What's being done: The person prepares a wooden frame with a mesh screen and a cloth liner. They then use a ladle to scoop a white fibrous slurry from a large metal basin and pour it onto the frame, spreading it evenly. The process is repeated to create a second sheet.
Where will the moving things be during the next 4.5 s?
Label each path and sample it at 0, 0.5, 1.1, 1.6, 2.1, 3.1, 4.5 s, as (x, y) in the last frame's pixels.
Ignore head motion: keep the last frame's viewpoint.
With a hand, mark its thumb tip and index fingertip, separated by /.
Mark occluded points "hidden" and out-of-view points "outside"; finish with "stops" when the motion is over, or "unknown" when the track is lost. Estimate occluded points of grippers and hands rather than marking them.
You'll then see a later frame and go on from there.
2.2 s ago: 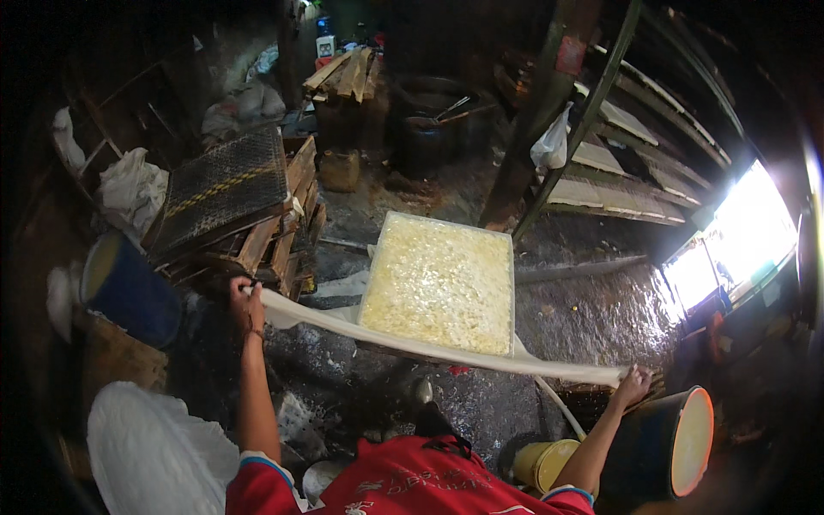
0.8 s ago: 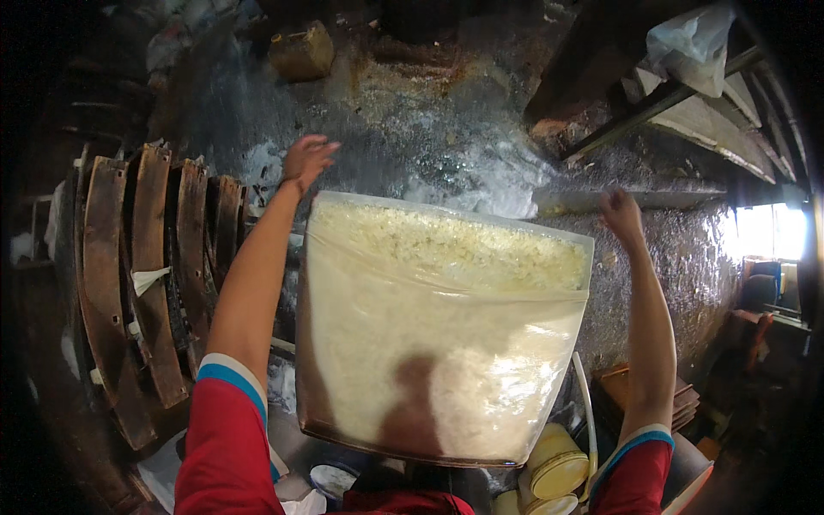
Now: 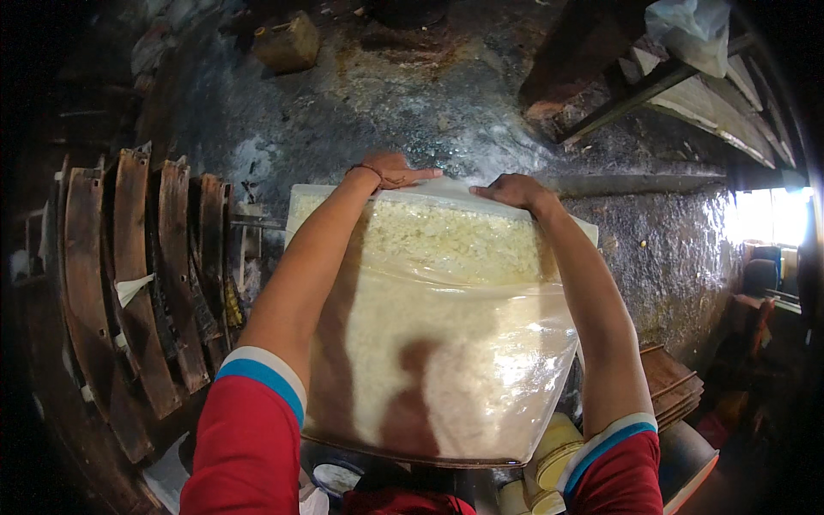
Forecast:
wet cream cloth liner: (431, 328) (441, 321) (420, 324) (367, 415) (382, 417) (404, 360) (427, 372)
left hand: (435, 181)/(393, 187) (436, 145)/(421, 170) (394, 152)/(372, 133) (180, 205)/(175, 197) (239, 396)/(233, 395) (289, 418)/(283, 411) unknown
right hand: (488, 191)/(501, 200) (473, 155)/(475, 170) (524, 182)/(537, 161) (731, 253)/(732, 234) (646, 396)/(653, 397) (530, 442)/(538, 438) (478, 478)/(486, 470)

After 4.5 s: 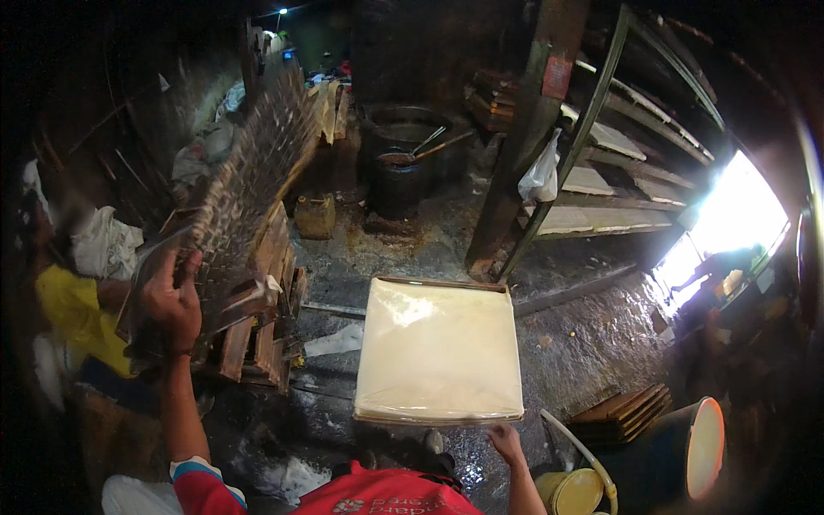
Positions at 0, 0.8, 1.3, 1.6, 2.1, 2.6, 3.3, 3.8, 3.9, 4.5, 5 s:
wet cream cloth liner: (440, 350) (440, 350) (366, 340) (378, 359) (374, 375) (388, 330) (513, 360) (528, 372) (540, 360) (500, 340) (503, 334)
dark woven mat with yellow stripe: (238, 200) (440, 351) (434, 349) (454, 359) stops
wooden press board: hidden (203, 272) (203, 272) (203, 272) (203, 272) (203, 272) (203, 272) (203, 272) (203, 272) (203, 272) (249, 290)
left hand: (186, 262)/(178, 249) (379, 358)/(367, 362) (358, 371)/(351, 368) (366, 404)/(363, 413) (343, 404)/(350, 403) (403, 399)/(404, 394) (515, 318)/(509, 305) (523, 328)/(522, 322) (534, 318)/(539, 306) (437, 299)/(424, 276) (172, 352)/(174, 379)
right hand: (490, 434)/(493, 431) (518, 397)/(522, 385) (523, 388)/(529, 391) (424, 312)/(425, 313) (360, 315)/(363, 315) (432, 282)/(436, 279) (502, 407)/(496, 420) (554, 395)/(558, 394) (575, 387)/(587, 382) (493, 391)/(491, 381) (345, 278)/(346, 287)

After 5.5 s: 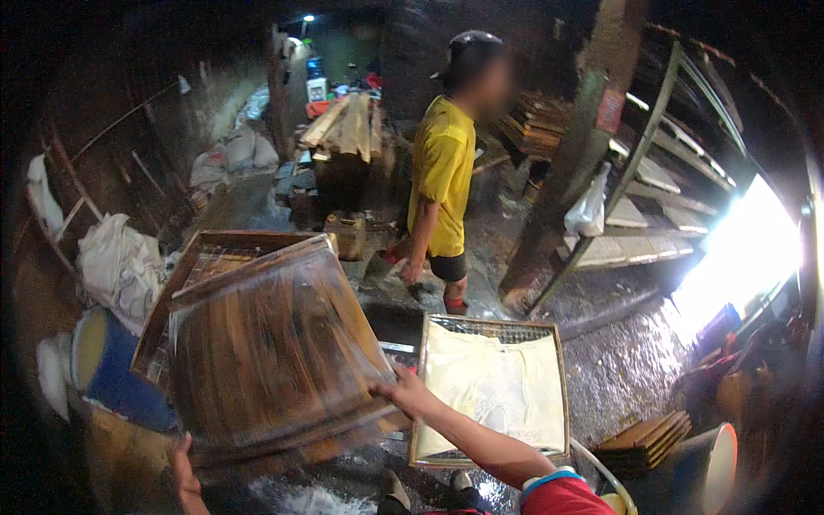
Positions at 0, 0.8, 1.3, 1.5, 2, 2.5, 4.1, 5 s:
wooden press board: (277, 360) (521, 385) (516, 381) (516, 383) (504, 387) (501, 388) (491, 389) hidden
wooden mold frame with grid base: (219, 290) (219, 290) (219, 290) (219, 290) (219, 290) (219, 290) (307, 364) (374, 379)
white cloth liner: hidden (232, 320) (232, 320) (232, 320) (232, 320) (232, 320) (305, 353) (381, 384)
left hand: (186, 434)/(185, 434) (432, 442)/(413, 442) (425, 424)/(406, 426) (432, 424)/(410, 424) (424, 428)/(408, 425) (426, 443)/(414, 441) (207, 422)/(218, 423) (283, 383)/(285, 375)
right hand: (375, 386)/(377, 376) (574, 433)/(574, 430) (565, 427)/(563, 428) (564, 425)/(561, 426) (575, 426)/(571, 421) (563, 431)/(565, 428) (427, 360)/(422, 360) (467, 420)/(465, 409)

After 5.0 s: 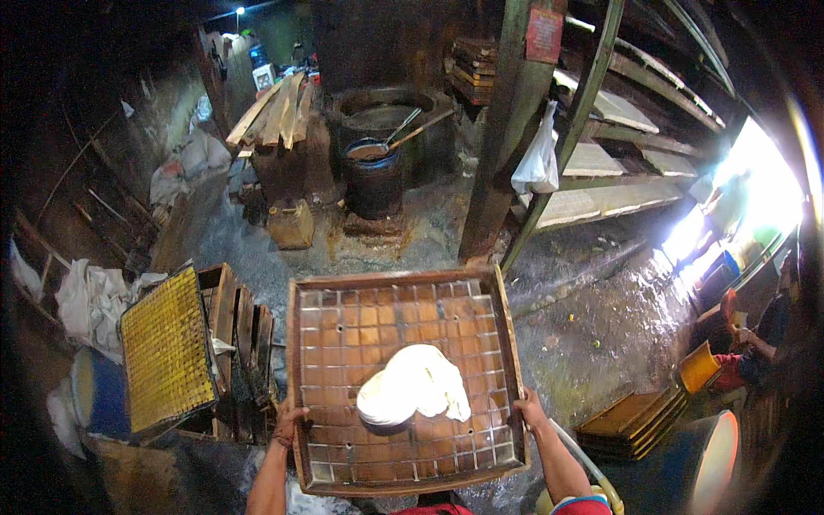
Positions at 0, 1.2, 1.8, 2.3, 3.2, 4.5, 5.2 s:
wooden mold frame with grid base: (403, 380) (425, 396) (413, 393) (419, 392) (417, 390) (428, 381) (428, 381)
white cloth liner: (413, 385) (433, 386) (421, 384) (427, 388) (424, 398) (395, 435) outside
left hand: (306, 409)/(305, 398) (333, 452)/(331, 446) (321, 451)/(326, 444) (326, 460)/(332, 454) (323, 357)/(321, 360) (288, 434)/(298, 428) (288, 468)/(292, 469)
right hand: (514, 404)/(508, 393) (523, 453)/(517, 452) (513, 449)/(503, 450) (527, 459)/(511, 453) (512, 333)/(508, 336) (446, 427)/(458, 404) outside

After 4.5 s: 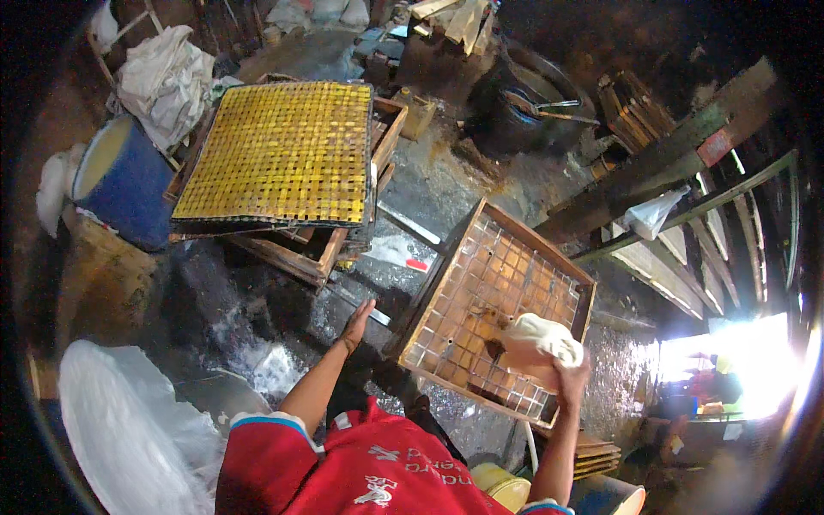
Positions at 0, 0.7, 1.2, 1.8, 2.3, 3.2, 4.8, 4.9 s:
white cloth liner: (541, 345) (544, 501) (479, 480) (484, 450) (499, 414) (535, 440) (577, 289) (578, 286)
left hand: (370, 302)/(368, 299) (335, 337)/(325, 338) (488, 506)/(519, 473) (539, 498)/(538, 498) (569, 445)/(562, 448) (354, 331)/(359, 327) unknown
right hand: (556, 357)/(571, 344) (594, 511)/(601, 512) outside outside/(567, 514) outside/(590, 511) unknown

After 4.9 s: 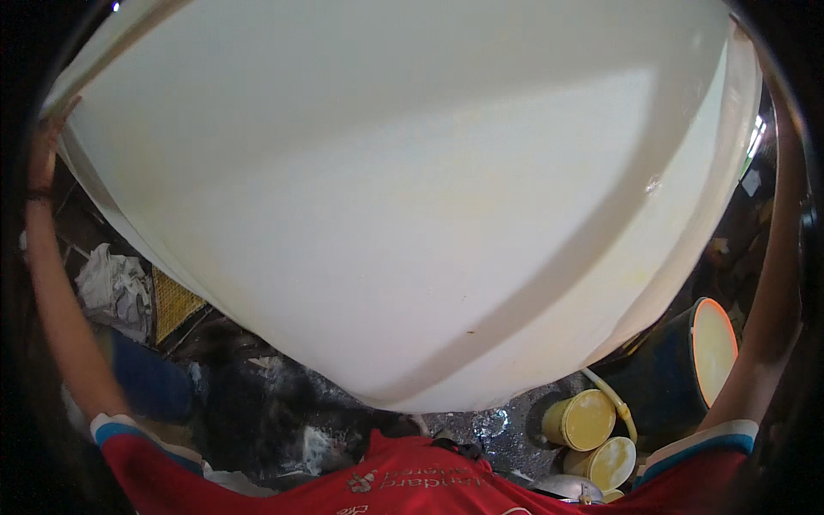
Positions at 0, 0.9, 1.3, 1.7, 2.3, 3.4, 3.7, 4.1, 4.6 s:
white cloth liner: (417, 205) (417, 191) (398, 208) (407, 266) (416, 292) (421, 269) stops
wide metal ladle: (564, 489) (564, 489) (564, 489) (564, 489) (564, 489) (564, 489) (564, 489) (602, 469) outside

